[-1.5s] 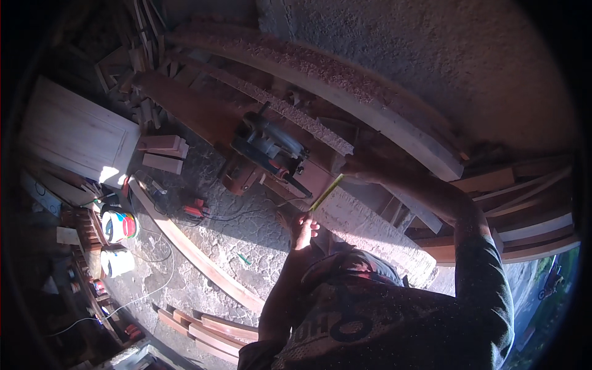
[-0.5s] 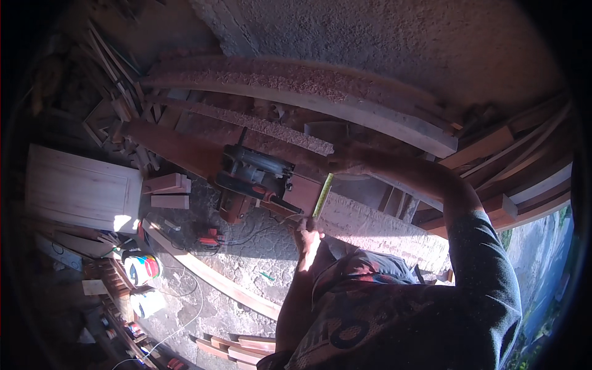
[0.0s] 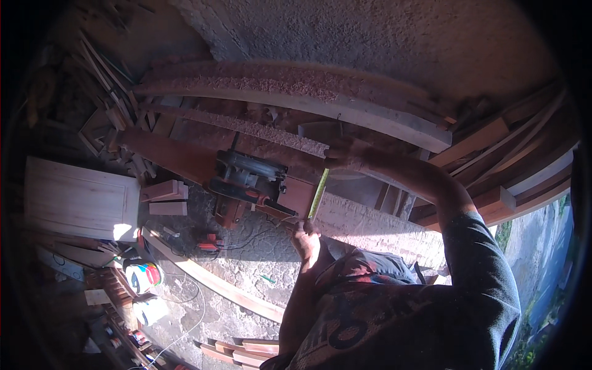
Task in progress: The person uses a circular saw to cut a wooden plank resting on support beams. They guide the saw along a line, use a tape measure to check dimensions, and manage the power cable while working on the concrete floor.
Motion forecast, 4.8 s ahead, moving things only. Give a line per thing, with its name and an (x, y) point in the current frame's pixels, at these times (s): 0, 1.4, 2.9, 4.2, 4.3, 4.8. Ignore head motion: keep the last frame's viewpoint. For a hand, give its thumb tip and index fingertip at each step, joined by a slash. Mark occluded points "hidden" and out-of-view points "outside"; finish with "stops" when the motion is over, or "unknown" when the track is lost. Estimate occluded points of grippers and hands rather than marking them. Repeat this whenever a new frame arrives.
circular saw: (244, 187) (244, 187) (244, 187) (256, 185) (255, 185) (243, 181)
tape measure with yellow blade: (318, 194) (321, 202) (428, 128) stops
left hand: (309, 220)/(310, 224) (311, 220)/(311, 224) (218, 219)/(210, 207) (236, 199)/(226, 175) (236, 197)/(226, 177) (227, 188)/(225, 174)
right hand: (338, 163)/(326, 162) (335, 179)/(325, 176) (258, 202)/(249, 180) (256, 204)/(258, 191) (256, 205)/(256, 192) (239, 198)/(240, 187)

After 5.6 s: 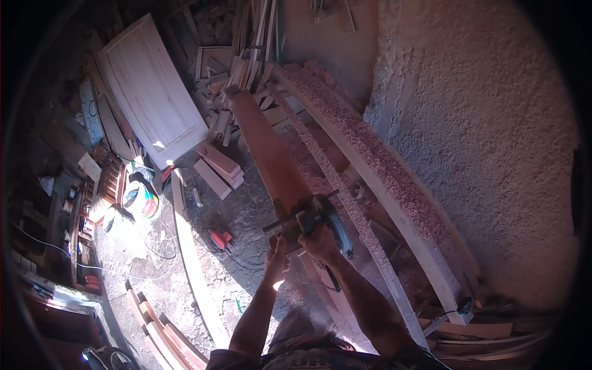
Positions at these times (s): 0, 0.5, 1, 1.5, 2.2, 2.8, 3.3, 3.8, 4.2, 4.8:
circular saw: (311, 225) (305, 212) (295, 197) (287, 183) (278, 165) (273, 153) (267, 144) (263, 136) (259, 129) (255, 123)
left hand: (281, 236)/(286, 249) (276, 222)/(281, 235) (268, 208)/(271, 222) (263, 194)/(267, 208) (255, 178)/(261, 192) (252, 166)/(259, 179) (249, 156)/(252, 170) (244, 147)/(250, 158) (243, 139)/(248, 152) (239, 134)/(245, 147)
right hand: (303, 237)/(307, 228) (294, 221)/(298, 212) (286, 207)/(291, 201) (279, 191)/(284, 187) (271, 173)/(274, 169) (265, 158)/(271, 156) (260, 150)/(266, 149) (256, 141)/(261, 142) (254, 134)/(260, 136) (249, 126)/(255, 127)

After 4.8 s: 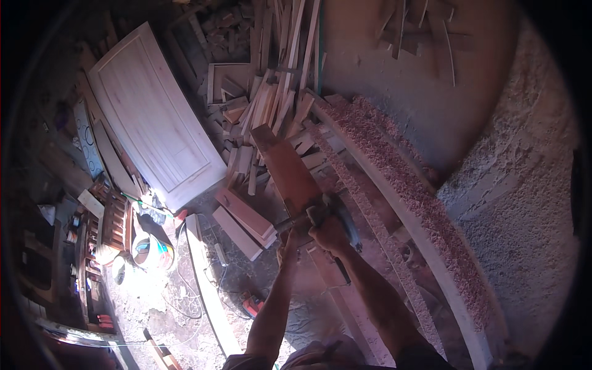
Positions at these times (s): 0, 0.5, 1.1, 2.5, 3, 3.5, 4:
circular saw: (318, 220) (312, 208) (303, 197) (292, 171) (289, 165) stops
left hand: (292, 230)/(296, 239) (288, 218)/(292, 229) (281, 206)/(285, 218) (270, 180)/(274, 194) (267, 176)/(271, 190) (266, 170)/(270, 183) (267, 171)/(270, 182)
right hand: (312, 229)/(318, 226) (306, 218)/(311, 215) (298, 204)/(303, 200) (285, 176)/(289, 176) (282, 168)/(286, 170) stops

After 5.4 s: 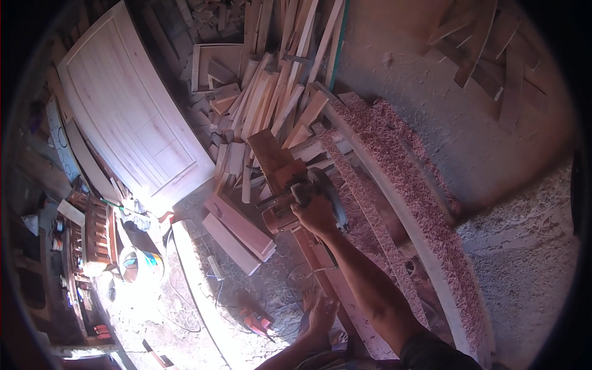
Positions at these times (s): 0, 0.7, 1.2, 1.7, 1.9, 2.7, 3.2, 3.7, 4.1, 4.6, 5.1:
left hand: (336, 304)/(328, 301) (331, 308)/(324, 305) (308, 314)/(305, 314) (316, 308)/(312, 307) (318, 305)/(312, 304) (350, 296)/(341, 295) (355, 294)/(346, 295) (357, 293)/(350, 297) (357, 299)/(351, 293) (347, 294)/(339, 296) (308, 286)/(306, 285)
right hand: (292, 206)/(300, 203) (288, 204)/(298, 202) (285, 204)/(289, 190) (287, 204)/(295, 194) (288, 202)/(299, 196) (293, 200)/(301, 190) (294, 201)/(293, 192) (296, 202)/(295, 187) (295, 204)/(301, 188) (353, 248)/(365, 228) (350, 319)/(369, 296)

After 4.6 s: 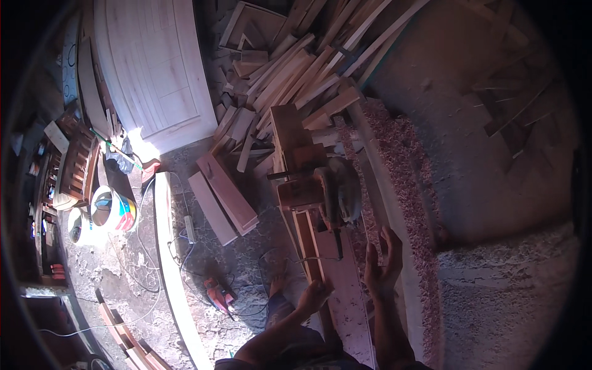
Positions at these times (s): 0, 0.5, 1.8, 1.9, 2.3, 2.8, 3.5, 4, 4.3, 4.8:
circular saw: (321, 192) (321, 192) (317, 193) (316, 196) (315, 215) (308, 215) (308, 215) (303, 197) stops
long reddish wooden plank: (340, 282) (340, 282) (336, 273) (335, 275) (330, 284) (333, 285) (331, 294) (334, 285) (332, 281) (332, 281)
left hand: (332, 289)/(321, 288) (295, 272)/(292, 270) (286, 184)/(286, 189) (283, 187)/(282, 192) (272, 202)/(277, 206) (266, 206)/(265, 207) (269, 206)/(274, 208) (266, 186)/(272, 191) (267, 185)/(269, 189) (270, 187)/(267, 191)
right hand: (371, 244)/(386, 228) (332, 314)/(354, 295) (324, 306)/(343, 279) (323, 309)/(341, 283) (315, 320)/(332, 295) (324, 303)/(343, 282) (318, 337)/(331, 311) (316, 323)/(328, 297) (323, 297)/(336, 278) (296, 186)/(310, 176)

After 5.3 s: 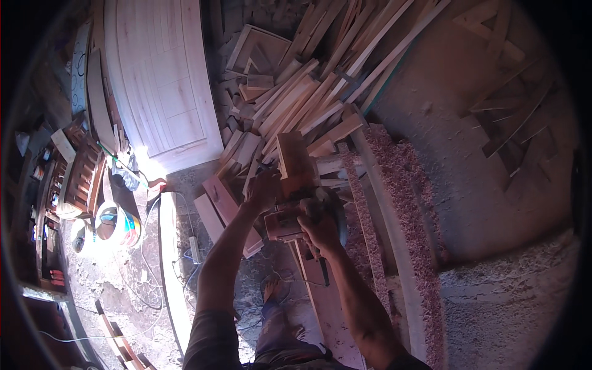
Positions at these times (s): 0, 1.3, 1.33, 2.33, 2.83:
circular saw: (308, 217) (313, 246) (313, 245) (305, 207) (300, 193)
left hand: (272, 194)/(274, 179) (276, 245)/(281, 256) (276, 245)/(281, 254) (265, 205)/(270, 214) (261, 191)/(266, 202)
right hand: (296, 216)/(299, 217) (305, 257)/(312, 246) (305, 257)/(312, 245) (299, 216)/(301, 214) (294, 200)/(296, 198)

